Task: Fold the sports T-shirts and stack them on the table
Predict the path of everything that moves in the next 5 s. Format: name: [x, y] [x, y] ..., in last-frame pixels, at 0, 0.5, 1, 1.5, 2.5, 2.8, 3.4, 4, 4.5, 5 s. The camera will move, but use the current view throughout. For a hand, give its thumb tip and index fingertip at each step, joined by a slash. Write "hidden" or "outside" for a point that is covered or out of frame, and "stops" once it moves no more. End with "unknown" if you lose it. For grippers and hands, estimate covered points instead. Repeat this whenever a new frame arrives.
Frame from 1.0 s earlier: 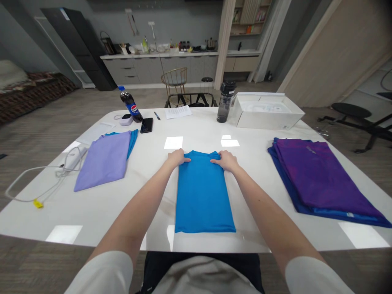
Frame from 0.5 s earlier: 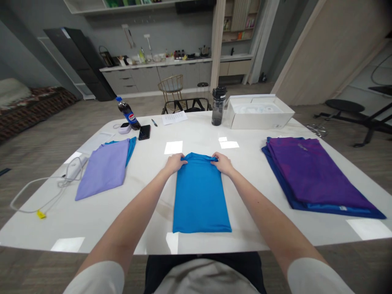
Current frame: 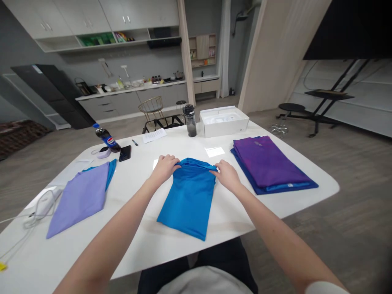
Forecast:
folded blue T-shirt: [189, 198] [261, 184] [269, 167] [273, 161] stops
lavender printed T-shirt: [81, 198] [81, 198] [81, 198] [81, 198] [78, 196] [70, 194] [142, 213] [183, 198] [181, 197] [175, 189]
left hand: [181, 166]/[180, 166] [243, 154]/[235, 157] [238, 145]/[234, 142] [192, 174]/[196, 172] [81, 184]/[84, 185] [106, 200]/[109, 201] [136, 186]/[127, 183] [192, 162]/[190, 156] [180, 156]/[181, 158] [128, 174]/[127, 171]
right hand: [211, 170]/[214, 171] [307, 165]/[306, 171] [270, 138]/[274, 133] [202, 173]/[200, 176] [127, 188]/[129, 188] [116, 191]/[104, 185] [183, 219]/[177, 222] [203, 245]/[200, 231] [191, 207]/[193, 208] [180, 178]/[182, 180]

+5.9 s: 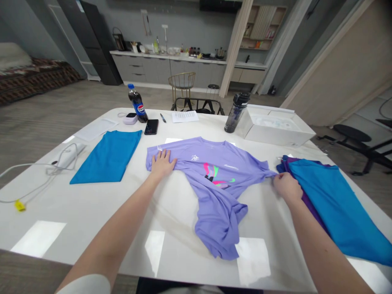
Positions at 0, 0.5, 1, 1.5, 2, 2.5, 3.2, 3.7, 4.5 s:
lavender printed T-shirt: [213, 184] [210, 180] [210, 173] [210, 171] [209, 171] [212, 170] [211, 181] [204, 193] [208, 211]
left hand: [175, 159]/[169, 151] [185, 153]/[180, 147] [172, 146]/[167, 141] [168, 147]/[163, 141] [168, 147]/[163, 141] [192, 169]/[202, 161] [183, 204]/[192, 203] [164, 248]/[165, 254] [180, 277]/[177, 266]
right hand: [275, 175]/[278, 175] [227, 158]/[229, 153] [257, 150]/[264, 151] [255, 150]/[257, 146] [247, 154]/[248, 149] [238, 174]/[235, 169] [221, 238]/[222, 234] [230, 231]/[230, 227] [298, 281]/[309, 284]

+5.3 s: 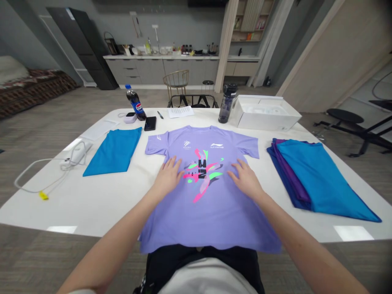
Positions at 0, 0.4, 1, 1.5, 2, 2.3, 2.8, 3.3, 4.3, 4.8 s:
lavender printed T-shirt: [202, 180] [203, 179] [204, 170] [205, 169] [204, 168] [206, 170] [207, 171] stops
left hand: [181, 172]/[179, 160] [175, 136]/[173, 133] [168, 125]/[166, 126] [196, 133]/[194, 129] [191, 133]/[188, 127] [165, 140]/[161, 136] [184, 170]/[184, 161] [185, 216]/[186, 197] [220, 131]/[222, 131] [222, 127]/[222, 127]
right hand: [231, 172]/[233, 166] [235, 137]/[239, 135] [239, 128]/[241, 130] [213, 132]/[216, 129] [213, 135]/[215, 131] [235, 140]/[241, 136] [229, 163]/[230, 155] [240, 217]/[238, 199] [254, 137]/[254, 137] [254, 135]/[256, 138]

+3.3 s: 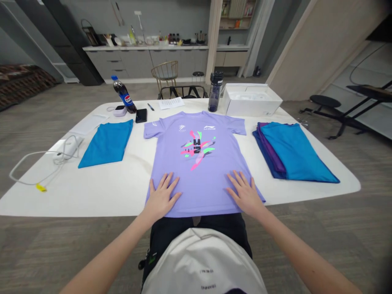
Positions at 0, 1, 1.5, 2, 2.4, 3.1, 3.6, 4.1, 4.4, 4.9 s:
lavender printed T-shirt: [198, 158] [198, 160] [198, 159] [198, 149] [194, 157] [190, 159] [189, 162] [188, 162] [189, 163] [184, 162]
left hand: [179, 193]/[180, 178] [210, 119]/[212, 119] [212, 115]/[212, 116] [198, 107]/[201, 113] [184, 125]/[180, 128] [172, 116]/[171, 115] [187, 133]/[186, 127] [196, 147]/[202, 142] [201, 148]/[205, 148] [196, 184]/[206, 183]
right hand: [227, 189]/[226, 175] [241, 123]/[241, 122] [241, 121]/[243, 123] [193, 93]/[196, 99] [198, 117]/[195, 112] [200, 110]/[201, 108] [196, 128]/[196, 124] [216, 165]/[224, 165] [238, 184]/[242, 185] [207, 214]/[211, 205]

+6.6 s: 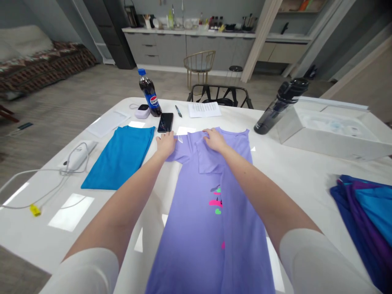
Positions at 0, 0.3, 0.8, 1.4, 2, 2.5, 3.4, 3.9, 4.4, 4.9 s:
lavender printed T-shirt: [211, 203] [214, 203] [219, 204] [222, 205] [226, 209] [223, 214] [225, 236] [239, 254] [243, 256] [243, 244]
left hand: [175, 138]/[174, 133] [171, 137]/[169, 139] [238, 126]/[235, 131] [222, 137]/[221, 137] [227, 158]/[223, 148] [222, 168]/[222, 158] [171, 255]/[163, 258] outside outside [235, 264]/[240, 256]
right hand: [205, 137]/[203, 131] [201, 133]/[200, 132] [228, 127]/[226, 128] [247, 151]/[248, 157] [235, 159]/[237, 151] [234, 164]/[237, 154] [199, 208]/[195, 205] [236, 221]/[230, 219] [244, 237]/[236, 230] [247, 223]/[245, 217]

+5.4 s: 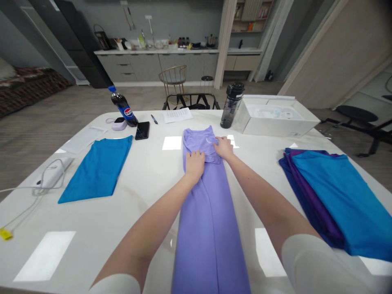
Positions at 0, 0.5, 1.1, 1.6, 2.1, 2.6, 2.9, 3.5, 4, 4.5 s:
lavender printed T-shirt: [206, 196] [206, 191] [206, 195] [207, 198] [210, 218] [210, 196] [204, 172] [203, 171] [202, 159] [202, 158]
left hand: [200, 158]/[203, 157] [205, 161]/[210, 157] [199, 161]/[201, 151] [181, 238]/[196, 239] [175, 283]/[193, 293] [186, 214]/[191, 210] [189, 167]/[186, 165] [185, 163]/[186, 162] [187, 133]/[188, 131] [199, 136]/[197, 132]
right hand: [214, 144]/[216, 139] [215, 138]/[215, 137] [206, 154]/[207, 145] [233, 237]/[225, 232] [253, 293]/[246, 292] [246, 209]/[240, 206] [219, 164]/[223, 167] [225, 162]/[227, 164] [217, 133]/[217, 134] [202, 135]/[200, 131]

